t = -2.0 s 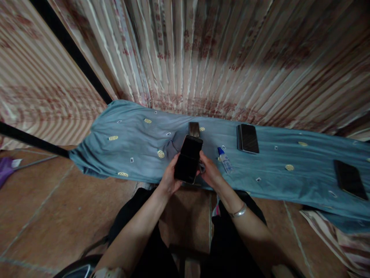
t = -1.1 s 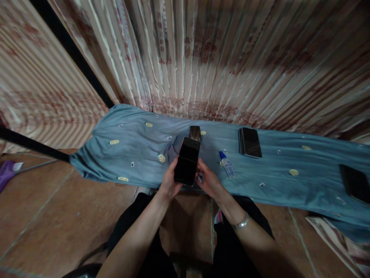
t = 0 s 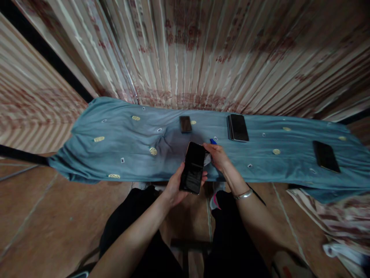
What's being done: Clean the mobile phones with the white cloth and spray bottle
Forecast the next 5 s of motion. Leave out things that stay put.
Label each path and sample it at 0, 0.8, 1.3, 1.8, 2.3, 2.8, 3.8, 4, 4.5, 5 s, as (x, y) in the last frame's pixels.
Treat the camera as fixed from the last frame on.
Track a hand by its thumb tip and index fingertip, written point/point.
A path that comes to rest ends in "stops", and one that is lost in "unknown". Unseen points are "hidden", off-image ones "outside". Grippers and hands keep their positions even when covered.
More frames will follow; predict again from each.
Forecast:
checkered flip phone with rose-gold edges: (194, 167) (191, 163) (184, 161) (186, 160) (196, 165) (193, 166) stops
small white cloth: (208, 159) hidden hidden (203, 169) (203, 157) (200, 163) (202, 166) (201, 167) (202, 163) (202, 167)
left hand: (184, 163)/(202, 166) (178, 157)/(194, 158) (170, 149)/(187, 146) (178, 148)/(188, 148) (206, 176)/(196, 150) (202, 173)/(191, 147) (199, 176)/(190, 146) stops
right hand: (201, 144)/(201, 146) (206, 151)/(203, 150) (193, 170)/(186, 164) (204, 160)/(199, 158) (207, 161)/(200, 150) (207, 172)/(193, 157) (206, 170)/(192, 159) (206, 172)/(190, 163) (206, 167)/(193, 157) (206, 170)/(191, 161)

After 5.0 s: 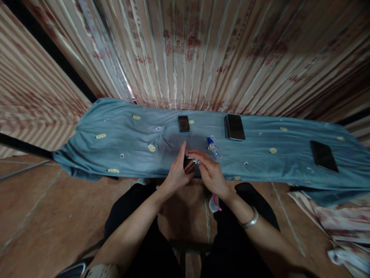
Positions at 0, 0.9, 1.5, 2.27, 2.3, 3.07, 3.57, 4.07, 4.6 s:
checkered flip phone with rose-gold edges: (190, 164) (184, 160) (180, 157) (181, 158) (181, 158) (195, 161) (189, 159) (186, 161) (184, 154)
small white cloth: (197, 161) (193, 149) (187, 148) (187, 154) (187, 154) (196, 149) (195, 148) (188, 151) (182, 162)
left hand: (192, 171)/(184, 142) (198, 170)/(178, 141) (194, 164)/(175, 138) (193, 164)/(177, 138) (193, 164)/(177, 138) (200, 171)/(190, 141) (183, 144)/(193, 146) (183, 143)/(194, 146) (180, 140)/(184, 142)
right hand: (200, 165)/(186, 155) (196, 152)/(191, 145) (190, 151)/(186, 149) (191, 156)/(184, 152) (192, 156)/(184, 152) (198, 148)/(193, 148) (200, 152)/(191, 144) (191, 161)/(178, 151) (186, 170)/(173, 164)

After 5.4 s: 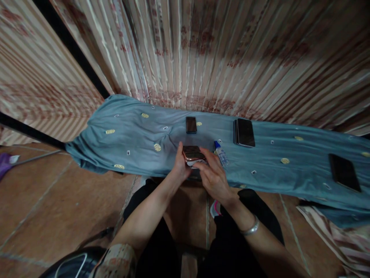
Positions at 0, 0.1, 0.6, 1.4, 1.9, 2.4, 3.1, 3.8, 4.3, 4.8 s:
checkered flip phone with rose-gold edges: (193, 154) (194, 153) (198, 152) (205, 158) (196, 149) (209, 161) (209, 174) (215, 173) (217, 171) (214, 170)
small white cloth: (193, 164) (196, 162) (214, 164) (222, 161) (224, 165) (226, 155) (217, 159) (222, 160) stops
left hand: (182, 143)/(200, 143) (182, 143)/(199, 143) (187, 141)/(205, 141) (197, 146)/(212, 148) (190, 139)/(203, 139) (198, 145)/(219, 153) (208, 156)/(217, 161) (219, 157)/(214, 173) (217, 155)/(218, 171) (215, 154)/(217, 167)
right hand: (203, 167)/(190, 165) (208, 166)/(195, 163) (217, 159)/(213, 155) (221, 159)/(217, 157) (224, 160)/(219, 157) (228, 155)/(225, 150) (219, 161)/(211, 159) (223, 163)/(216, 160) (229, 163)/(221, 161) (232, 164)/(224, 159)

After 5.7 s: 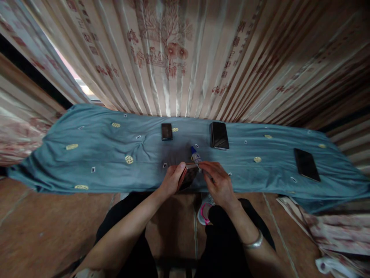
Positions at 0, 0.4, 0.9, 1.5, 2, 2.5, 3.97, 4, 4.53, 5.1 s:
checkered flip phone with rose-gold edges: (189, 178) (189, 177) (189, 178) (186, 177) (184, 171) (185, 172) (176, 159) (176, 159) (177, 156) (176, 156)
small white cloth: (198, 165) (198, 169) (197, 174) (199, 167) (196, 165) (199, 164) (190, 174) (191, 174) (185, 180) hidden
right hand: (205, 172)/(196, 166) (206, 173)/(196, 168) (205, 176)/(192, 172) (203, 168)/(197, 164) (198, 170)/(191, 164) (205, 164)/(199, 158) (190, 169)/(189, 164) (191, 169)/(189, 165) (186, 170)/(180, 167) (183, 170)/(174, 165)

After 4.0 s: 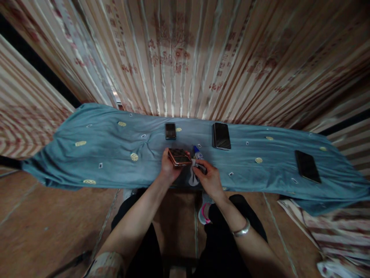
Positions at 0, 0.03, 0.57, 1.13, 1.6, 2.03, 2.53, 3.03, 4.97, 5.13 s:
checkered flip phone with rose-gold edges: (180, 158) (180, 157) (180, 155) (180, 155) (177, 156) (177, 168) (162, 162) (163, 165) (168, 169) (168, 169)
small white cloth: (193, 172) (194, 172) (189, 177) hidden hidden hidden (171, 169) (167, 171) hidden hidden
left hand: (168, 148)/(181, 147) (168, 148)/(181, 147) (172, 144)/(178, 147) (170, 145)/(177, 143) (172, 145)/(172, 142) (173, 155)/(176, 152) (150, 153)/(161, 152) (150, 155)/(166, 153) (161, 164)/(169, 161) unknown
right hand: (193, 168)/(192, 163) (194, 167)/(192, 163) (190, 168)/(183, 165) (187, 168)/(178, 162) (183, 169)/(176, 163) (180, 161)/(174, 159) (165, 174)/(165, 165) (165, 176)/(164, 167) (166, 174)/(152, 165) (173, 166)/(161, 156)

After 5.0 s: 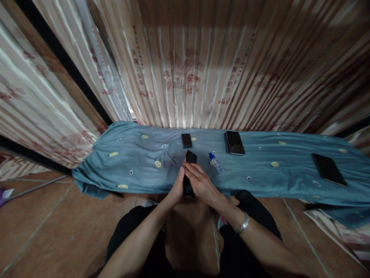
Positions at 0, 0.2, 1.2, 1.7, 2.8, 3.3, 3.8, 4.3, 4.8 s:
checkered flip phone with rose-gold edges: (190, 172) (190, 172) (189, 172) (182, 167) (171, 164) (168, 158) (176, 157) (176, 162) (190, 172)
small white cloth: hidden hidden (197, 159) (191, 166) (178, 181) (174, 184) (179, 176) (184, 168) (205, 157)
right hand: (190, 176)/(178, 168) (195, 169)/(184, 161) (196, 155)/(193, 158) (189, 160)/(186, 162) (179, 179)/(171, 174) (175, 178)/(168, 173) (178, 166)/(172, 161) (185, 163)/(179, 159) (200, 149)/(195, 155)

